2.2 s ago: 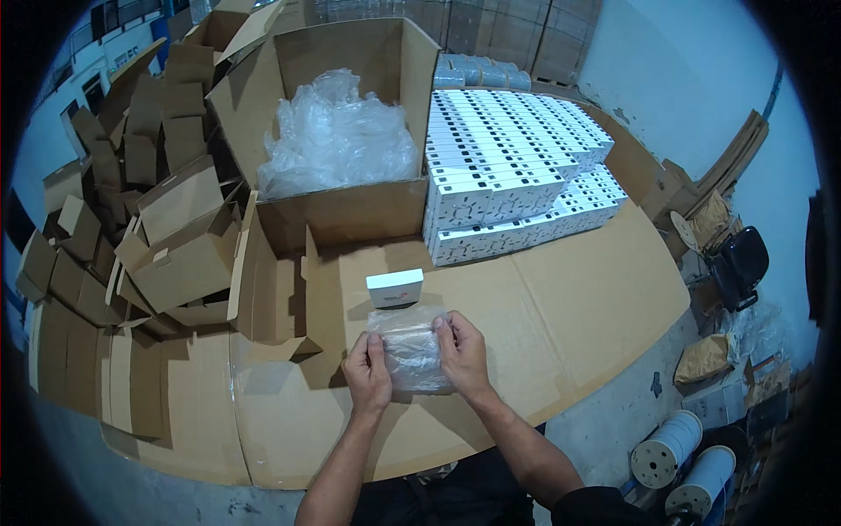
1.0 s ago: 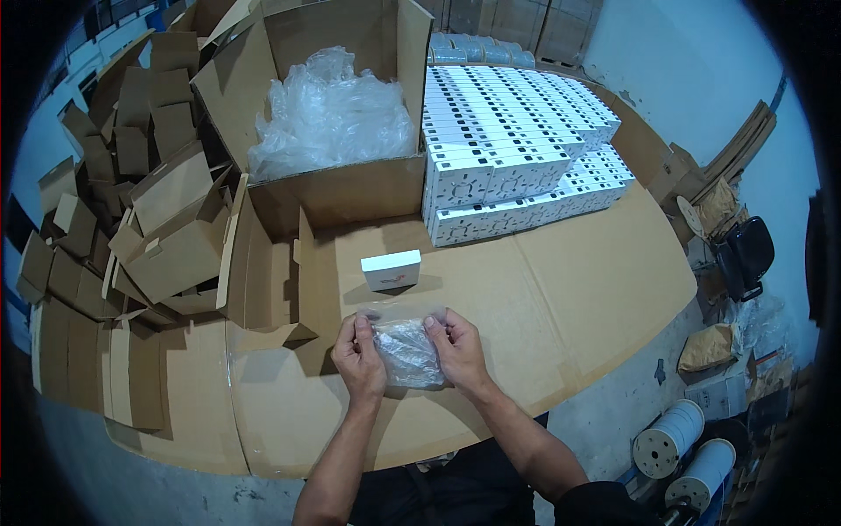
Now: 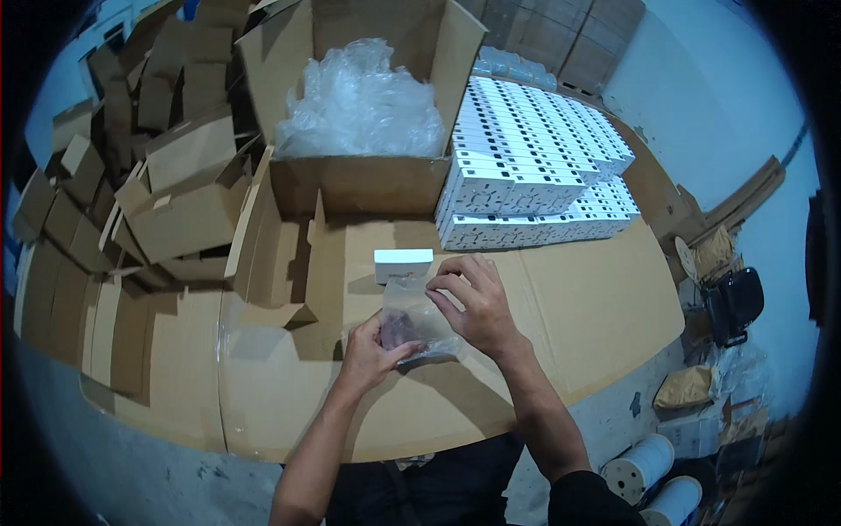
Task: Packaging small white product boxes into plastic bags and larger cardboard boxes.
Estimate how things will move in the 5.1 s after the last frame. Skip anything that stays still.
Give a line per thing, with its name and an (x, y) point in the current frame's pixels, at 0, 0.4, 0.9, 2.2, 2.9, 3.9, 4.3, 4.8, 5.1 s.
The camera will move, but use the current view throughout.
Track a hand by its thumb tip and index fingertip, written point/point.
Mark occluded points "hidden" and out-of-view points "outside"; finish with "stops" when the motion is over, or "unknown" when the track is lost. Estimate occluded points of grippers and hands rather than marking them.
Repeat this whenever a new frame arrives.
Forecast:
small white product box: (403, 264) (403, 264) (403, 264) (443, 235) (416, 291) (398, 300) (394, 290) (403, 298) (401, 298)
clear plastic bag: (418, 323) (417, 330) (421, 328) (397, 314) (404, 318) (405, 292) (398, 282) (401, 295) (401, 293)
left hand: (422, 345)/(407, 322) (426, 349)/(406, 317) (428, 362)/(410, 321) (400, 346)/(380, 315) (405, 345)/(387, 314) (373, 273)/(381, 270) (358, 269)/(375, 260) (389, 290)/(389, 279) (382, 283)/(373, 286)
right hand: (434, 299)/(439, 280) (426, 319)/(427, 308) (420, 320)/(411, 318) (467, 257)/(486, 246) (448, 277)/(455, 267) (436, 268)/(416, 264) (413, 293)/(415, 264) (420, 296)/(413, 284) (427, 286)/(427, 290)

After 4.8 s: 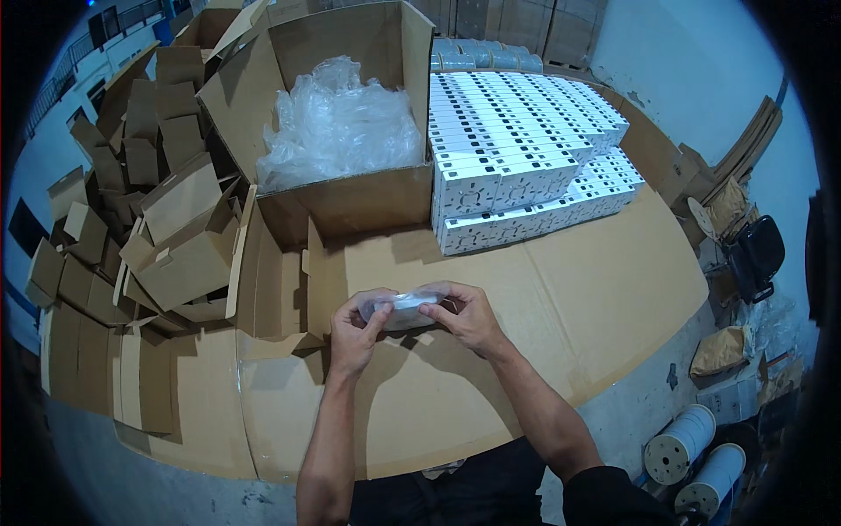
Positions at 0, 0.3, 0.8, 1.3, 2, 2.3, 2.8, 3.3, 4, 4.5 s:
small white product box: (409, 310) (406, 311) (409, 309) (409, 310) (410, 310) (415, 301) (324, 204) (286, 222) (296, 231) (287, 232)
clear plastic bag: (403, 309) (404, 307) (409, 305) (402, 307) (408, 311) (411, 302) (319, 206) (283, 223) (295, 231) (287, 232)
left hand: (391, 307)/(389, 295) (382, 301)/(375, 305) (379, 293)/(366, 306) (377, 301)/(368, 305) (407, 313)/(399, 294) (403, 320)/(390, 300) (411, 376)/(395, 344) (411, 375)/(394, 342) (410, 375)/(396, 344) (402, 365)/(388, 331)
right hand: (423, 308)/(415, 296) (428, 296)/(429, 301) (446, 283)/(446, 266) (427, 311)/(418, 292) (433, 309)/(423, 289) (436, 294)/(431, 280) (356, 212)/(352, 199) (308, 212)/(303, 201) (308, 222)/(315, 218) (352, 235)/(349, 191)

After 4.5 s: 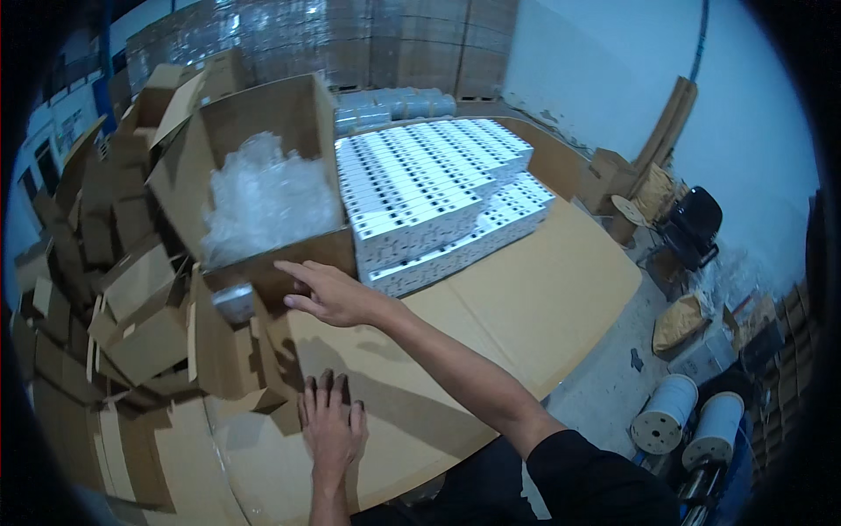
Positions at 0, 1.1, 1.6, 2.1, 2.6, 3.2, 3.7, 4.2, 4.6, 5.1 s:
small white product box: hidden (479, 235) (370, 340) (337, 329) stops
clear plastic bag: hidden hidden hidden hidden hidden hidden hidden (286, 164) (356, 371) (367, 380)
left hand: (358, 407)/(340, 379) (335, 361)/(330, 341) (336, 345)/(345, 339) (332, 350)/(311, 332) (330, 353)/(310, 331) (307, 271)/(296, 264) (277, 182)/(274, 174) (268, 170)/(273, 182) (334, 360)/(337, 356) (357, 379)/(353, 383)
right hand: (292, 297)/(284, 259) (484, 242)/(481, 225) (388, 343)/(382, 328) (367, 336)/(372, 320) (367, 340)/(371, 317) (394, 352)/(391, 328) (387, 356)/(386, 332) (398, 347)/(397, 324) (376, 353)/(370, 346) (379, 361)/(380, 360)

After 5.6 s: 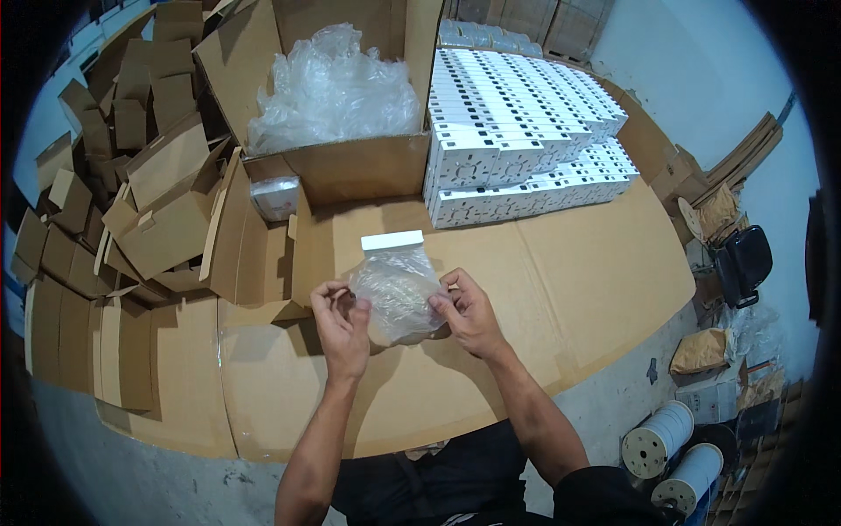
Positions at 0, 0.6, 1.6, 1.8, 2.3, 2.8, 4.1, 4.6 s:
clear plastic bag: (397, 296) (428, 297) (389, 310) (400, 318) (402, 316) (409, 308) (408, 309) (415, 299)
left hand: (360, 293)/(341, 284) (395, 313)/(395, 314) (346, 286)/(355, 297) (350, 289)/(358, 299) (354, 291)/(366, 303) (418, 330)/(402, 305) (422, 339)/(403, 301) (419, 339)/(398, 304)
right hand: (429, 299)/(439, 299) (466, 268)/(450, 269) (423, 297)/(428, 302) (429, 288)/(429, 298) (436, 285)/(436, 304) (450, 282)/(447, 297) (417, 310)/(407, 297) (419, 231)/(409, 230)

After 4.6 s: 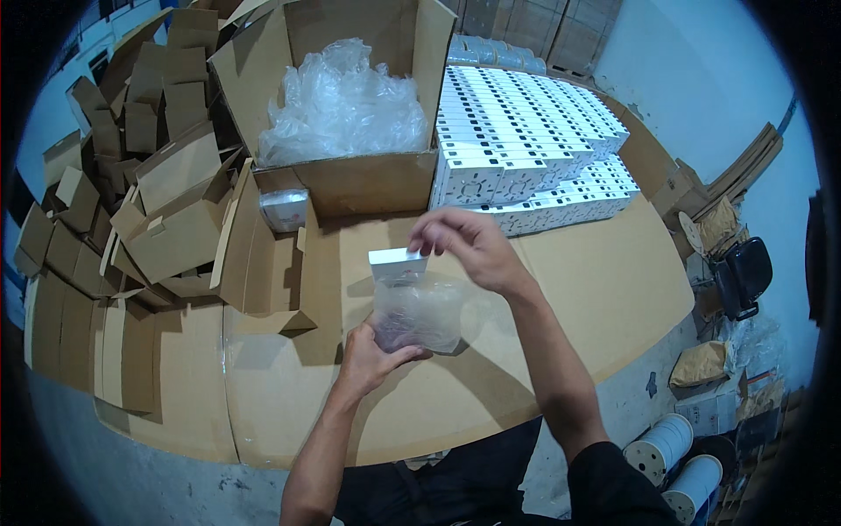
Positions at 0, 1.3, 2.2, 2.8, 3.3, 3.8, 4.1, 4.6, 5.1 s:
small white product box: (398, 263) (428, 276) (401, 310) (402, 281) (400, 282) (404, 289) (406, 293) (405, 293) (412, 290)
clear plastic bag: (418, 313) (407, 321) (396, 304) (400, 276) (392, 275) (401, 287) (401, 289) (403, 289) (409, 290)
left hand: (421, 351)/(401, 318) (409, 354)/(393, 314) (378, 301)/(379, 294) (365, 270)/(372, 266) (349, 270)/(365, 258) (389, 282)/(387, 276) (378, 274)/(367, 287) (377, 271)/(363, 285) (401, 296)/(395, 271)
right hand: (424, 247)/(414, 246) (450, 266)/(462, 257) (425, 266)/(418, 263) (428, 259)/(411, 257) (417, 286)/(413, 253) (425, 281)/(417, 273) (426, 277)/(430, 281) (428, 288)/(418, 272) (427, 288)/(418, 273)

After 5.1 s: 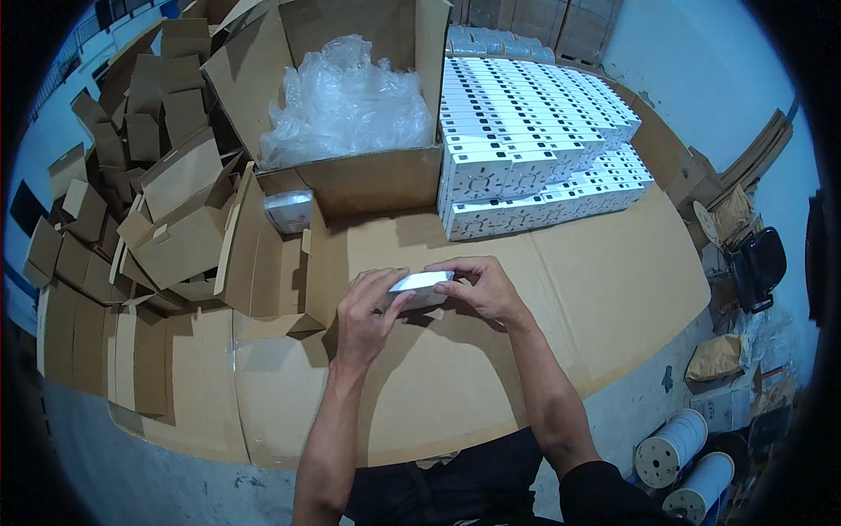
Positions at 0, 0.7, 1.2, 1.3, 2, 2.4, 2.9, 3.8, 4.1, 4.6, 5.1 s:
small white product box: (420, 289) (417, 284) (375, 197) (343, 185) (299, 190) (291, 193) (294, 217) (288, 214) stops
clear plastic bag: (418, 289) (414, 286) (366, 198) (335, 187) (295, 192) (290, 196) (293, 216) (286, 214) stops
small white product box: hidden hidden hidden hidden hidden hidden hidden hidden (565, 166) (527, 179) (502, 229)
left hand: (410, 295)/(404, 270) (409, 301)/(389, 270) (422, 365)/(389, 323) (423, 364)/(390, 323) (427, 362)/(395, 323) (427, 361)/(395, 321) (426, 361)/(394, 321) (401, 304)/(390, 274) (397, 273)/(391, 254) unknown
right hand: (437, 286)/(428, 271) (445, 278)/(441, 265) (412, 207)/(410, 193) (385, 190)/(383, 178) (334, 190)/(331, 178) (328, 185)/(323, 175) (318, 204)/(317, 193) (501, 208)/(493, 193) (569, 184)/(568, 162) (541, 183)/(545, 156) (520, 241)/(517, 216)

